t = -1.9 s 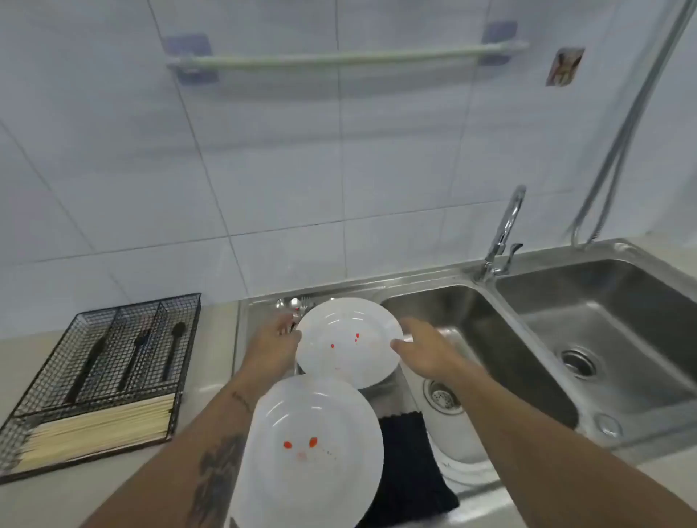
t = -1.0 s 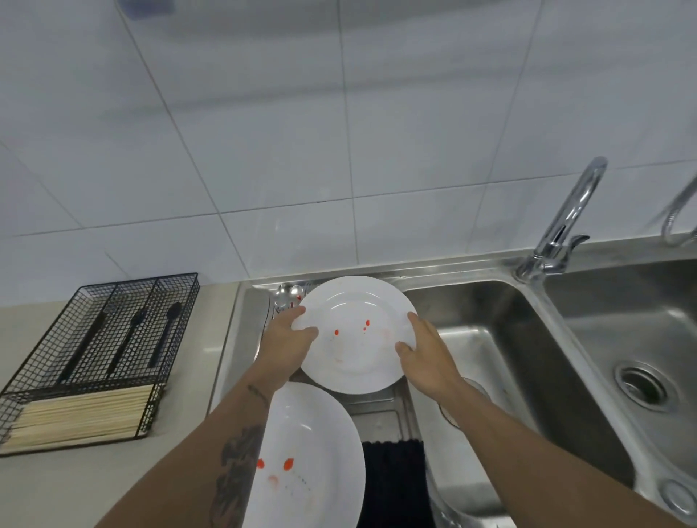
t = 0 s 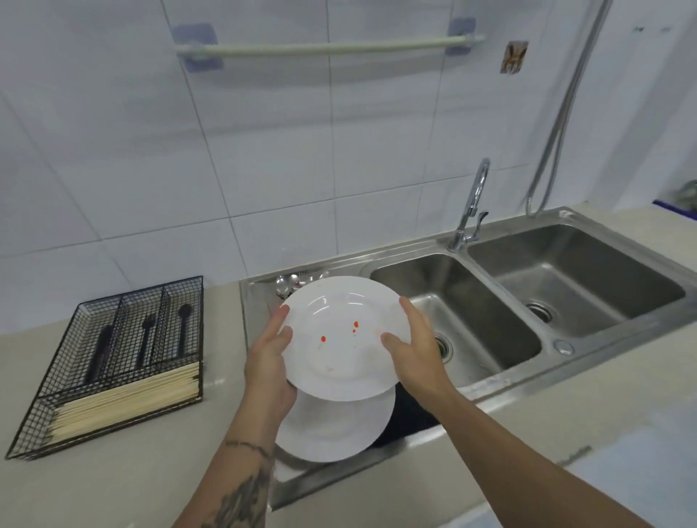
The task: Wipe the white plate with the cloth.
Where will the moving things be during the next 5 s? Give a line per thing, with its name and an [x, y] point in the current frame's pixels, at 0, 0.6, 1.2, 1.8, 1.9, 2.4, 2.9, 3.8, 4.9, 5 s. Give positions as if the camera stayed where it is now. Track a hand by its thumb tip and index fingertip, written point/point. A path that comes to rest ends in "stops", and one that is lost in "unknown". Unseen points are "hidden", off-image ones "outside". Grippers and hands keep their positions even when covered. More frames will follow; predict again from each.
white plate: [343, 337] [331, 362] [321, 363] [326, 354] [332, 352] [374, 312] [406, 282] [429, 266] [444, 245] [444, 245]
black cloth: [407, 416] [407, 416] [406, 392] [411, 389] [417, 380] [413, 320] [425, 306] [408, 323] [404, 314] [404, 313]
left hand: [291, 331]/[286, 308] [272, 351]/[265, 328] [265, 357]/[252, 335] [274, 345]/[261, 321] [282, 342]/[269, 317] [331, 305]/[319, 284] [368, 280]/[358, 258] [407, 258]/[404, 230] [433, 243]/[430, 216] [434, 242]/[431, 215]
right hand: [386, 335]/[400, 297] [418, 366]/[417, 343] [407, 403]/[412, 365] [435, 403]/[422, 366] [443, 386]/[430, 357] [442, 336]/[428, 307] [461, 304]/[447, 281] [453, 327]/[433, 314] [445, 306]/[427, 296] [445, 306]/[427, 295]

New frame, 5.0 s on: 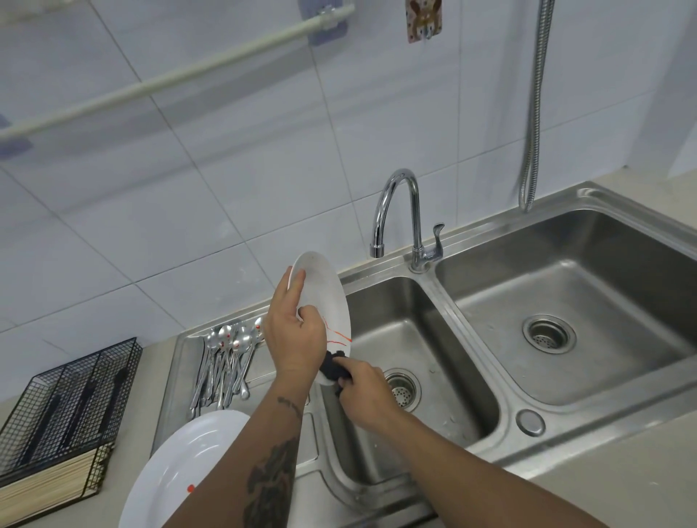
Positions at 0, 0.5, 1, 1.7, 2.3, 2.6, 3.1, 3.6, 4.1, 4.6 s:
white plate: [323, 310] [323, 313] [333, 344] [344, 355] [335, 352] [326, 362] [267, 385] [260, 386] [270, 384] [276, 389]
black cloth: [334, 367] [335, 368] [330, 367] [321, 336] [300, 337] [306, 320] [296, 349] [254, 404] [263, 359] [277, 319]
left hand: [303, 312]/[307, 271] [299, 313]/[302, 273] [284, 340]/[279, 305] [286, 345]/[278, 312] [269, 346]/[267, 311] [262, 344]/[264, 310] [214, 362]/[205, 331] [201, 365]/[202, 335] [206, 365]/[208, 335] [215, 356]/[219, 326]
right hand: [347, 378]/[332, 362] [347, 382]/[330, 364] [341, 366]/[334, 347] [327, 362]/[316, 313] [316, 357]/[297, 316] [318, 356]/[311, 298] [308, 386]/[310, 330] [271, 433]/[266, 402] [273, 400]/[266, 343] [279, 361]/[286, 307]

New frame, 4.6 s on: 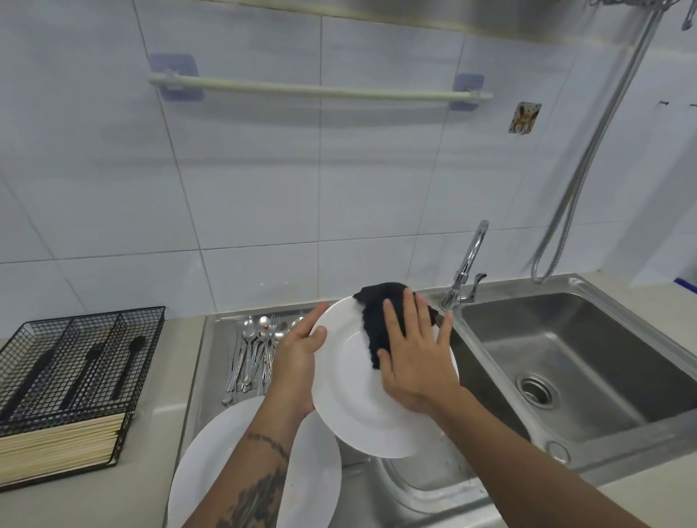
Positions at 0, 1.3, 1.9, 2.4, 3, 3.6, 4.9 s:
white plate: [381, 375] [352, 350] [373, 365] [375, 365] [342, 337] [342, 327] [377, 322]
black cloth: [384, 312] [357, 367] [345, 302] [342, 342] [368, 342] [356, 343] [383, 272]
left hand: [324, 333]/[331, 306] [299, 314]/[293, 293] [313, 325]/[312, 305] [317, 318]/[317, 301] [286, 296]/[280, 278] [280, 321]/[284, 308] [333, 292]/[340, 265]
right hand: [382, 350]/[391, 304] [364, 398]/[361, 359] [348, 336]/[347, 294] [343, 381]/[340, 333] [381, 375]/[372, 340] [380, 370]/[361, 348] [393, 304]/[391, 251]

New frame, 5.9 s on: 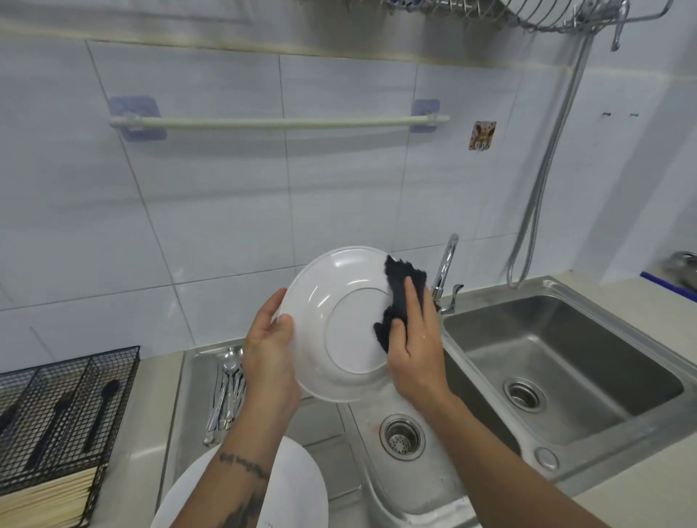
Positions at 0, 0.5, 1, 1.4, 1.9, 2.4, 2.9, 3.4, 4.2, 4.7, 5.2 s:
white plate: [351, 323] [353, 308] [346, 328] [338, 340] [317, 328] [340, 345] [325, 369] [324, 379] [334, 345] [323, 355] [337, 371]
black cloth: [400, 296] [365, 327] [348, 283] [311, 288] [366, 325] [329, 301] [342, 298] [339, 310] [318, 360] [342, 340] [322, 350]
left hand: [290, 321]/[287, 291] [307, 308]/[309, 280] [306, 309]/[297, 278] [281, 304]/[276, 277] [250, 319]/[246, 305] [278, 326]/[286, 306] [281, 324]/[279, 298] [293, 328]/[283, 292] [290, 339]/[277, 294] [275, 358]/[259, 308] [283, 348]/[269, 304]
right hand: [398, 318]/[409, 276] [368, 368]/[370, 313] [347, 307]/[352, 267] [320, 310]/[311, 274] [366, 347]/[372, 307] [333, 322]/[328, 283] [342, 309]/[342, 275] [340, 320]/[336, 283] [335, 372]/[318, 351] [357, 344]/[336, 320] [311, 378]/[323, 327]

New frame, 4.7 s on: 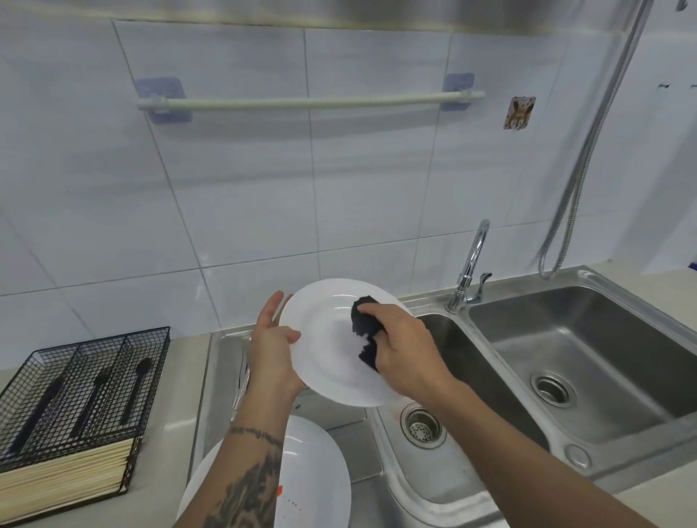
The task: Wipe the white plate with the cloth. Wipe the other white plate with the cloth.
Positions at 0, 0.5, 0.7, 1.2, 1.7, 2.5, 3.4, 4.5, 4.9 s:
white plate: [346, 342] [361, 357] [357, 352] [373, 363] [306, 391] outside outside outside outside
white plate: [283, 484] [283, 484] [283, 484] [283, 484] [283, 484] [283, 484] [283, 484] [263, 509] [259, 511]
black cloth: [367, 327] [346, 336] [342, 340] [369, 334] [298, 412] outside outside [266, 481] [298, 502]
left hand: [300, 342]/[283, 292] [307, 333]/[293, 289] [299, 331]/[281, 294] [318, 342]/[303, 311] [228, 389]/[214, 363] outside outside outside/[175, 500] outside/[157, 515]
right hand: [382, 331]/[361, 306] [335, 364]/[347, 313] [350, 363]/[344, 320] [365, 363]/[360, 317] [327, 421]/[283, 400] outside outside [302, 518]/[267, 479] outside/[297, 510]

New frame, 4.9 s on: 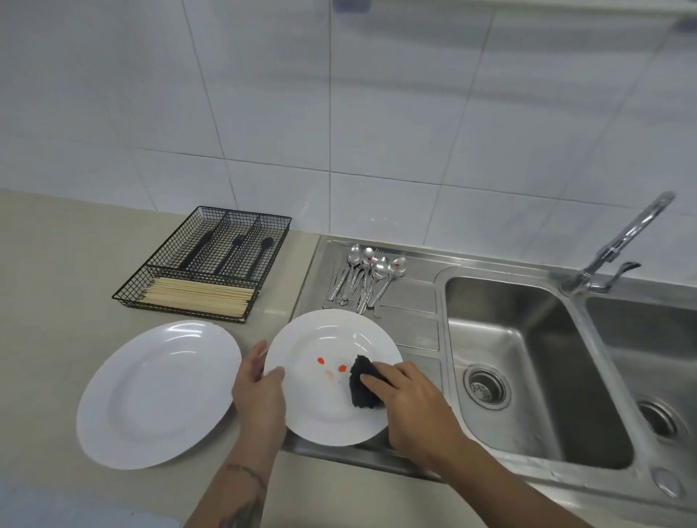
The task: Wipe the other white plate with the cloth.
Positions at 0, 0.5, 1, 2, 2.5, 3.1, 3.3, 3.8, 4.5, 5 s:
white plate: [333, 377] [351, 336] [471, 297] [542, 292] [539, 289] [548, 303] [539, 291] [508, 311] [481, 283] [506, 293]
black cloth: [367, 382] [372, 366] [470, 327] [529, 324] [527, 321] [550, 285] [558, 285] [486, 291] [472, 283] [498, 237]
left hand: [281, 373]/[266, 343] [298, 333]/[278, 301] [439, 274]/[433, 238] [540, 257]/[543, 224] [529, 248]/[536, 219] [508, 255]/[509, 227] [493, 244]/[494, 217] [464, 261]/[469, 233] [433, 242]/[436, 214] [458, 246]/[461, 214]
right hand: [388, 434]/[365, 387] [394, 398]/[360, 358] [481, 345]/[468, 312] [545, 346]/[531, 310] [539, 341]/[528, 308] [552, 308]/[558, 275] [559, 313]/[559, 270] [490, 320]/[489, 278] [486, 301]/[477, 268] [494, 273]/[508, 228]

